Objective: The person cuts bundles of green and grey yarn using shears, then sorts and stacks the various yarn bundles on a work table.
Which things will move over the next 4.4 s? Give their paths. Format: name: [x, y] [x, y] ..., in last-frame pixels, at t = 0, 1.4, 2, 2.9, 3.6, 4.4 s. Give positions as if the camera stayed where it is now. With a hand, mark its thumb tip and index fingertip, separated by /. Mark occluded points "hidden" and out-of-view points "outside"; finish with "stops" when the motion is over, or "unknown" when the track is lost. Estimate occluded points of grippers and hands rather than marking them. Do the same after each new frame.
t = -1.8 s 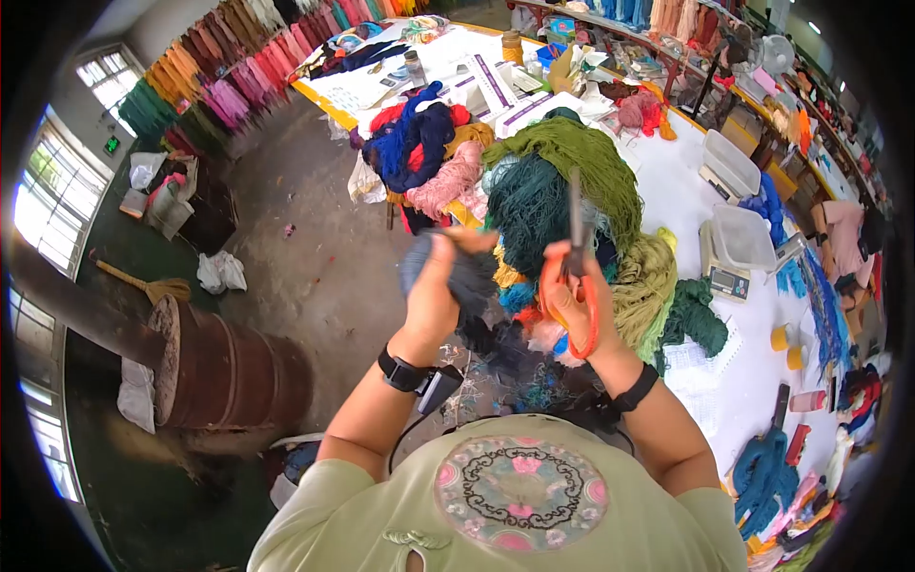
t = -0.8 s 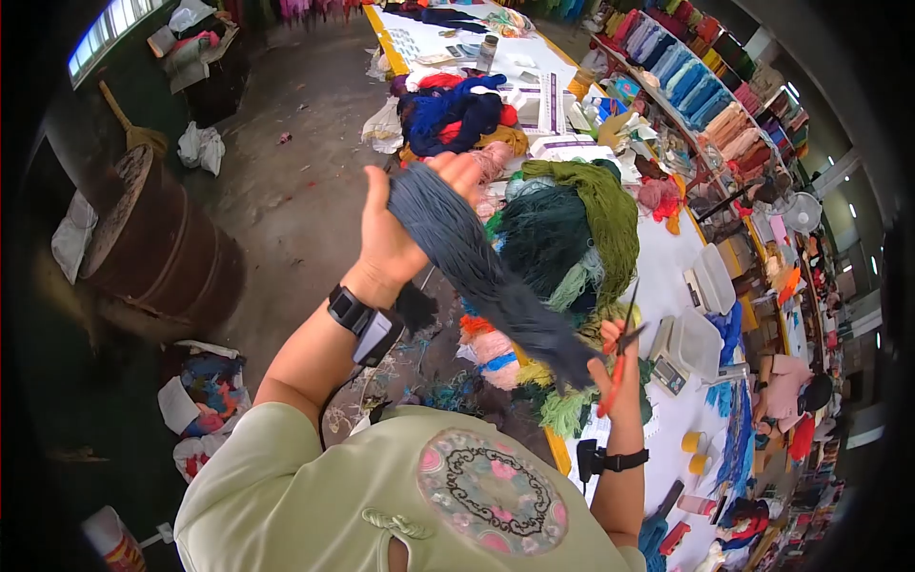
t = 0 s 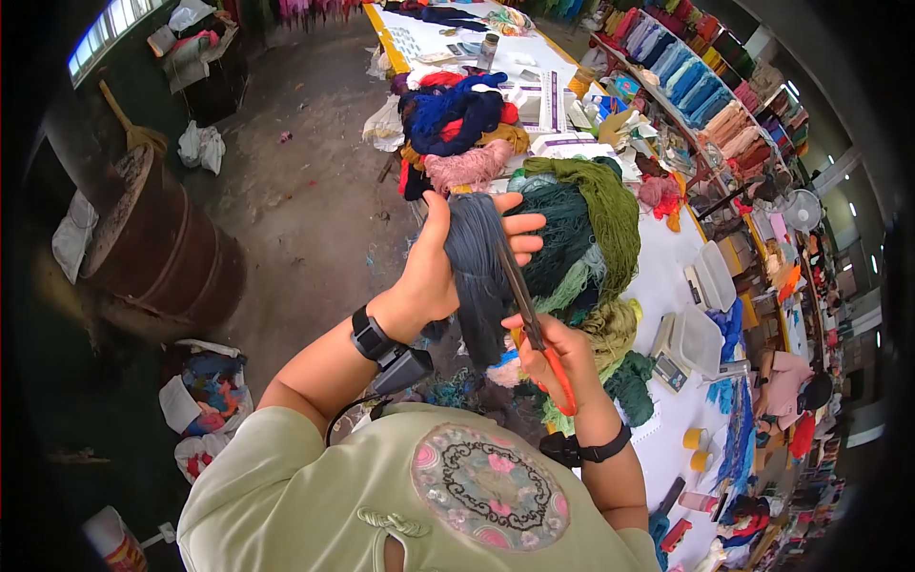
blue-grey yarn bundle: [478, 269] [470, 278] [505, 275] [462, 284] [480, 313] [527, 348]
orange-handled shears: [533, 329] [589, 343] [567, 317] [525, 351] [538, 360] [625, 314]
left hand: [424, 182]/[519, 196] [466, 240]/[510, 207] [567, 345]/[588, 243] [518, 295]/[516, 293] [515, 329]/[521, 317] [493, 247]/[484, 289]
right hand: [519, 353]/[511, 320] [552, 369]/[554, 332] [523, 342]/[566, 278] [533, 381]/[528, 350] [527, 399]/[530, 357] [550, 327]/[562, 290]

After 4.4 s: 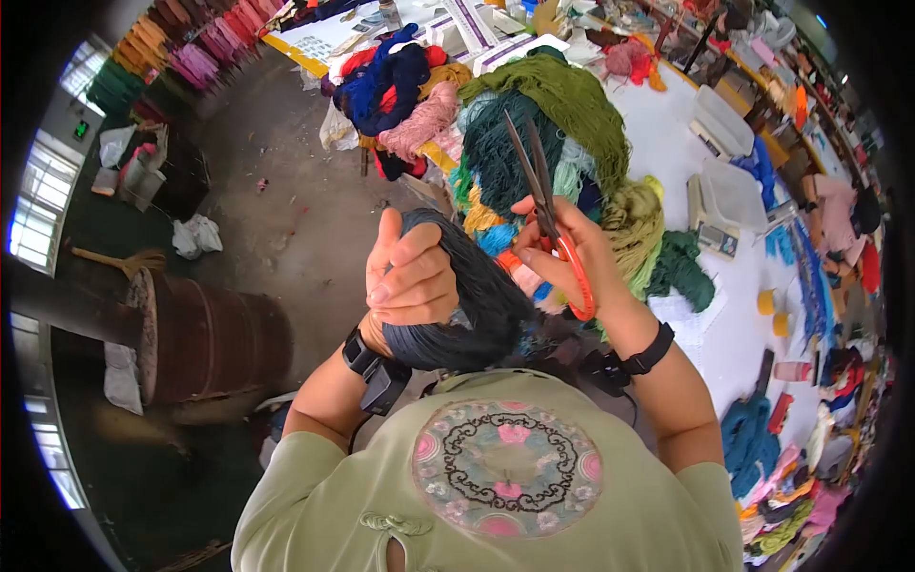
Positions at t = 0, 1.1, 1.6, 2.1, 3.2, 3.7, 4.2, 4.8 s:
blue-grey yarn bundle: [479, 300] [477, 282] [473, 300] [485, 262] [601, 290] [629, 306] [610, 256] [575, 228]
orange-handled shears: [549, 222] [576, 270] [605, 340] [696, 417] [718, 399] stops
printed paper sheet: [686, 317] [686, 317] [686, 317] [686, 317] [700, 369] [704, 327] stops
left hand: [393, 211]/[394, 262] [447, 158]/[441, 196] [413, 133]/[407, 163] [512, 165]/[530, 183] [648, 224]/[656, 240] [718, 284]/[694, 332] [664, 342]/[647, 354] [613, 198]/[621, 156]
right hand: [523, 256]/[518, 210] [558, 284]/[571, 241] [597, 345]/[605, 326] [690, 407]/[693, 423] [707, 376]/[716, 383] [676, 304]/[696, 256] [705, 250]/[708, 232] [659, 288]/[665, 267]

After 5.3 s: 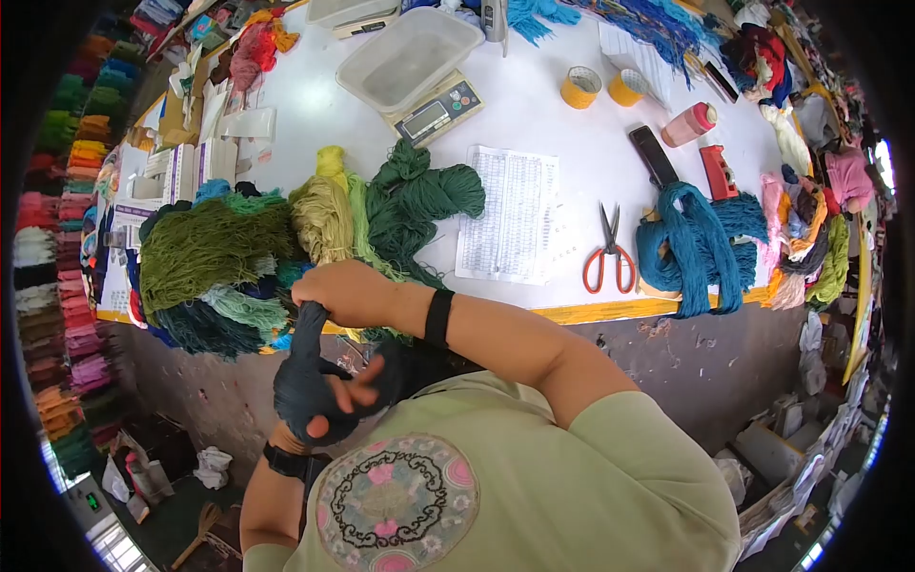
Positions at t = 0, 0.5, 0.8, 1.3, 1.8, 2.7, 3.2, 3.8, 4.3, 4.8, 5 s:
blue-grey yarn bundle: [307, 379] [345, 357] [276, 376] [175, 296] stops
light olive yarn bundle: [323, 222] [323, 222] [323, 222] [323, 222] [327, 240] [256, 190] [254, 218] [299, 245] [289, 289] [244, 331] [249, 329]
left hand: [354, 398]/[347, 348] [333, 371]/[326, 346] [214, 418]/[181, 405] [138, 248]/[119, 238] [193, 343]/[192, 315] [301, 241]/[305, 235] [242, 208]/[220, 158] [192, 279]/[168, 248] [173, 370]/[170, 250] [102, 376]/[101, 307] [114, 370]/[115, 295]
right hand: [315, 317]/[307, 306] [307, 328]/[315, 310] [299, 319]/[305, 314] [287, 284]/[281, 257] [332, 214]/[331, 203] [147, 171]/[164, 161] [297, 321]/[285, 302] [448, 153]/[437, 106] [405, 317]/[393, 299] [586, 261]/[613, 251] [590, 262]/[617, 251]

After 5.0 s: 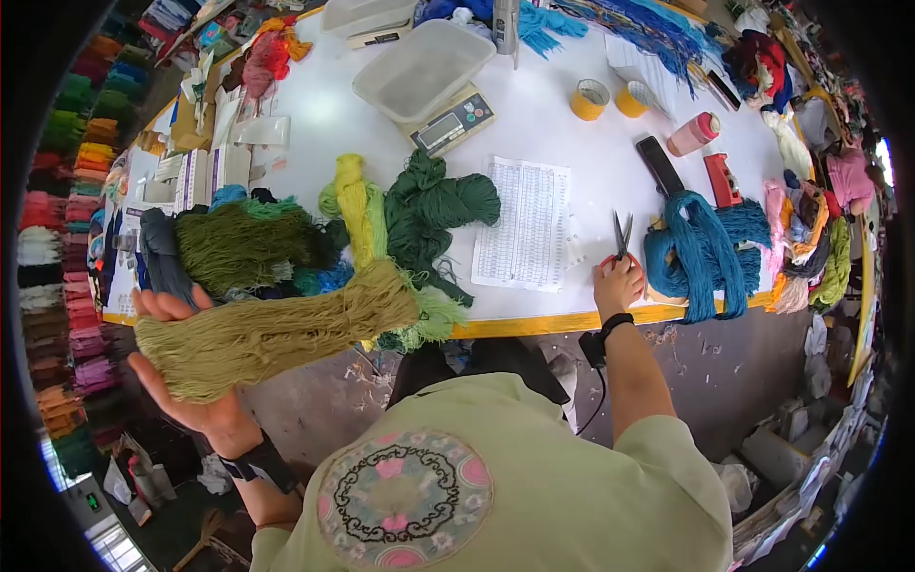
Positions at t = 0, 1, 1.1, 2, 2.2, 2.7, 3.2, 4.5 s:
orange-handled shears: [622, 253] [341, 326] [315, 336] [292, 354] [275, 373] [234, 416] [194, 457] [210, 481]
light olive yarn bundle: [272, 332] [256, 269] [250, 267] [235, 354] [241, 359] [208, 424] [195, 481] [182, 458]
left hand: [133, 367]/[136, 292] [198, 232]/[203, 222] [198, 239]/[202, 229] [191, 353]/[227, 363] [175, 368]/[207, 370] [177, 414]/[200, 424] [167, 467]/[185, 471] [159, 459]/[149, 429]
right hand: [600, 270]/[626, 259] [345, 298]/[340, 326] [317, 303]/[316, 343] [301, 376]/[312, 358] [287, 385]/[307, 386] [249, 424]/[267, 419] [207, 460]/[215, 447] [229, 488]/[225, 462]

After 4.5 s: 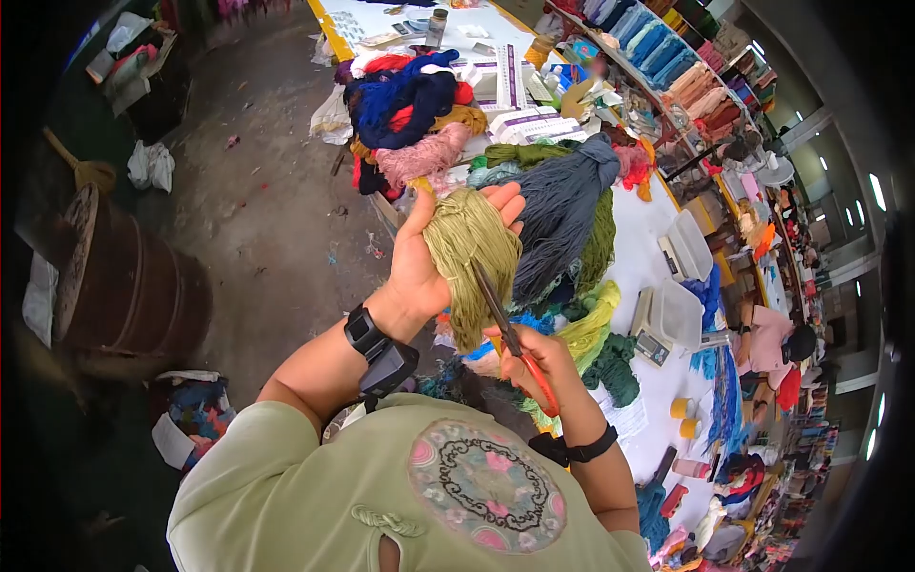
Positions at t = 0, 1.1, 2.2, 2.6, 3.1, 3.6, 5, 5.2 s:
orange-handled shears: [510, 337] [543, 306] [616, 346] [618, 353] [510, 351] [547, 317] [594, 403] [584, 400]
light olive yarn bundle: [472, 255] [491, 306] [502, 284] [464, 267] [458, 264] [485, 307] [329, 401] [305, 403]
left hand: [422, 182]/[497, 183] [475, 231]/[540, 263] [485, 324]/[517, 241] [316, 175]/[425, 145] [405, 195]/[497, 206] [467, 235]/[527, 268] unknown
right hand: [497, 364]/[490, 331] [532, 313]/[531, 275] [568, 361]/[609, 290] [586, 373]/[614, 328] [490, 374]/[491, 343] [520, 308]/[536, 266] [516, 439]/[489, 389] [506, 436]/[480, 388]

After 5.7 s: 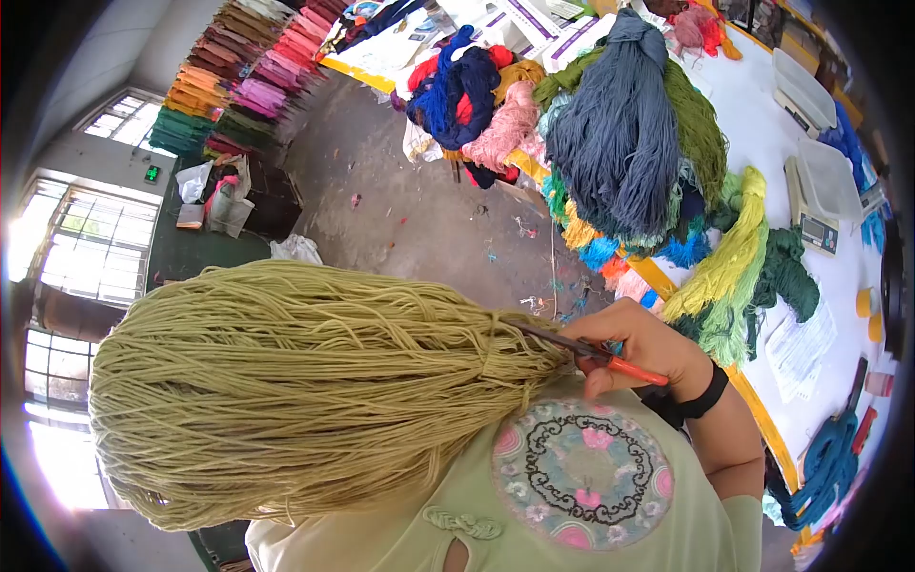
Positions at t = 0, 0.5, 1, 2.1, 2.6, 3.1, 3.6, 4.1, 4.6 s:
orange-handled shears: [598, 355] [619, 302] [714, 317] [814, 411] [829, 410] stops
light olive yarn bundle: [307, 389] [316, 372] [459, 306] [760, 324] [812, 343] [785, 272] [818, 278] [786, 268] [776, 333]
left hand: [73, 390]/[101, 410] [73, 408]/[98, 432] [261, 192]/[276, 241] [753, 274]/[755, 290] [859, 339]/[820, 354] [794, 243]/[800, 277] [758, 286]/[745, 295] [499, 301]/[504, 296] [780, 407]/[758, 399]
right hand: [583, 405]/[557, 350] [580, 373]/[563, 304] [647, 337]/[649, 301] [802, 410]/[811, 415] [788, 340]/[787, 310] [780, 266]/[788, 240] [812, 285]/[814, 302] [772, 293]/[774, 300] [786, 315]/[781, 280]

